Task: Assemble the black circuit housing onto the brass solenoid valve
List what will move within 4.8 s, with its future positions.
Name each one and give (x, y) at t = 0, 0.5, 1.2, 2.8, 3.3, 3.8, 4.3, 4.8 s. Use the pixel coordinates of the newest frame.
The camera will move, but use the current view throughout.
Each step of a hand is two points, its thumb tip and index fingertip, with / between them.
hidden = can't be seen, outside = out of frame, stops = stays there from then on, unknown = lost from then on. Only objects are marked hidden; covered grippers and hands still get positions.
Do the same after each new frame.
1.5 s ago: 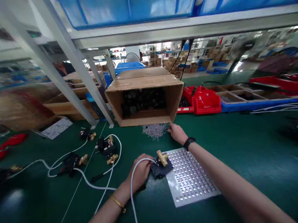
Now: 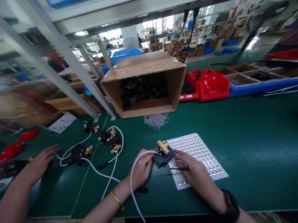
brass valve with black housing and white cable: (163, 154) (166, 161) (165, 157) hidden hidden hidden (254, 124) (254, 124)
brass valve with circuit board housing and white cable: (113, 142) (113, 142) (113, 142) (113, 142) (109, 139) (120, 166) (155, 175) (156, 172)
black tweezers: (179, 168) hidden hidden hidden hidden hidden (170, 170) (151, 117)
left hand: (152, 159)/(158, 155) (159, 128)/(156, 129) (155, 169)/(157, 169) (108, 173)/(106, 166) (115, 138)/(106, 138) (128, 172)/(111, 161) (159, 194)/(149, 164) (162, 187)/(152, 159)
right hand: (182, 162)/(173, 156) (171, 169)/(165, 151) (165, 168)/(166, 155) unknown

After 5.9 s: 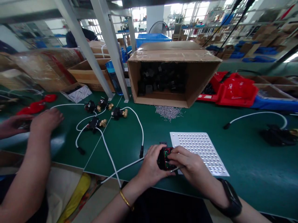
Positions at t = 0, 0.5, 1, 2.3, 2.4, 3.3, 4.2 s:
brass valve with circuit board housing and white cable: (167, 158) (160, 157) (162, 156) (165, 161) (165, 161) (165, 160) (177, 186)
black tweezers: (176, 169) (183, 146) (182, 151) (172, 142) (170, 140) (161, 148) (214, 173)
left hand: (177, 175)/(167, 147) (168, 176)/(158, 145) (154, 163)/(156, 142) (162, 149)/(165, 151) (162, 148)/(165, 151) (162, 151)/(162, 142) (186, 211)/(181, 183)
right hand: (174, 159)/(166, 160) (167, 151)/(165, 142) (167, 152)/(165, 146) (167, 150)/(172, 153) (165, 149)/(172, 152) (167, 147)/(163, 150) (201, 169)/(198, 170)

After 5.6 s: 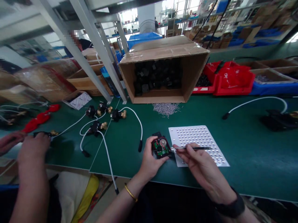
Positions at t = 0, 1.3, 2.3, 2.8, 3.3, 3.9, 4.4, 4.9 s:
brass valve with circuit board housing and white cable: (161, 147) (161, 145) (161, 144) (160, 141) (160, 140) (169, 147) (175, 148) (176, 149)
black tweezers: (192, 148) (185, 145) (180, 168) (169, 92) (195, 105) hidden hidden hidden
black plastic housing cover: hidden hidden hidden hidden (182, 108) (202, 140) (183, 145) (185, 147)
right hand: (188, 145)/(188, 148) (174, 144)/(175, 144) (172, 158)/(166, 154) (170, 90)/(171, 89) (186, 105)/(185, 111) (198, 134)/(191, 130) (182, 141)/(176, 135) (184, 141)/(175, 137)

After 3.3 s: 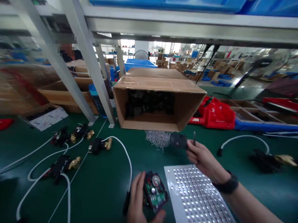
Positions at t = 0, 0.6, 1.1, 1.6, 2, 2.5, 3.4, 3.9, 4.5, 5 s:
brass valve with circuit board housing and white cable: (155, 191) (168, 205) (176, 206) (178, 209) (173, 207) (172, 208) (163, 206) (159, 215) (165, 213) (163, 182)
black tweezers: (194, 142) hidden hidden hidden hidden hidden (185, 215) outside (194, 215) (188, 165)
black plastic housing cover: (178, 141) (207, 193) (187, 204) (190, 208) (178, 204) (177, 207) (167, 203) (162, 215) (173, 208) (163, 194)
left hand: (157, 204)/(145, 175) outside/(164, 190) outside/(174, 193) outside/(177, 190) outside/(179, 194) outside/(173, 194) outside/(161, 194) (159, 199)/(163, 197) outside/(148, 188) unknown
right hand: (185, 141)/(183, 146) (207, 191)/(194, 178) (192, 209)/(180, 192) (194, 207)/(178, 194) (178, 212)/(175, 188) (180, 211)/(177, 191) outside/(168, 210) outside/(165, 219) outside (188, 206)/(172, 193)

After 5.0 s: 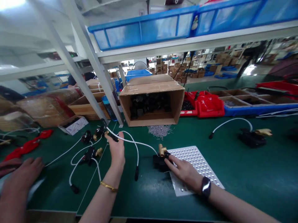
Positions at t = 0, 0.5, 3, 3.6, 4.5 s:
black tweezers: (177, 142) (178, 128) (206, 148) (202, 154) hidden
right hand: (177, 166)/(166, 161) (175, 133)/(176, 133) (193, 149)/(196, 149) (203, 153)/(202, 155) (200, 153)/(197, 155)

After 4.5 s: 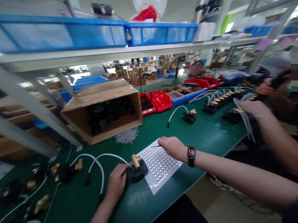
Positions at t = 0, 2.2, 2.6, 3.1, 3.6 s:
black tweezers: hidden (150, 161) (152, 163) (152, 171) (155, 179)
right hand: (161, 144)/(160, 147) (151, 166)/(148, 165) (149, 168)/(149, 169) (148, 170)/(146, 171) (153, 178)/(146, 172)

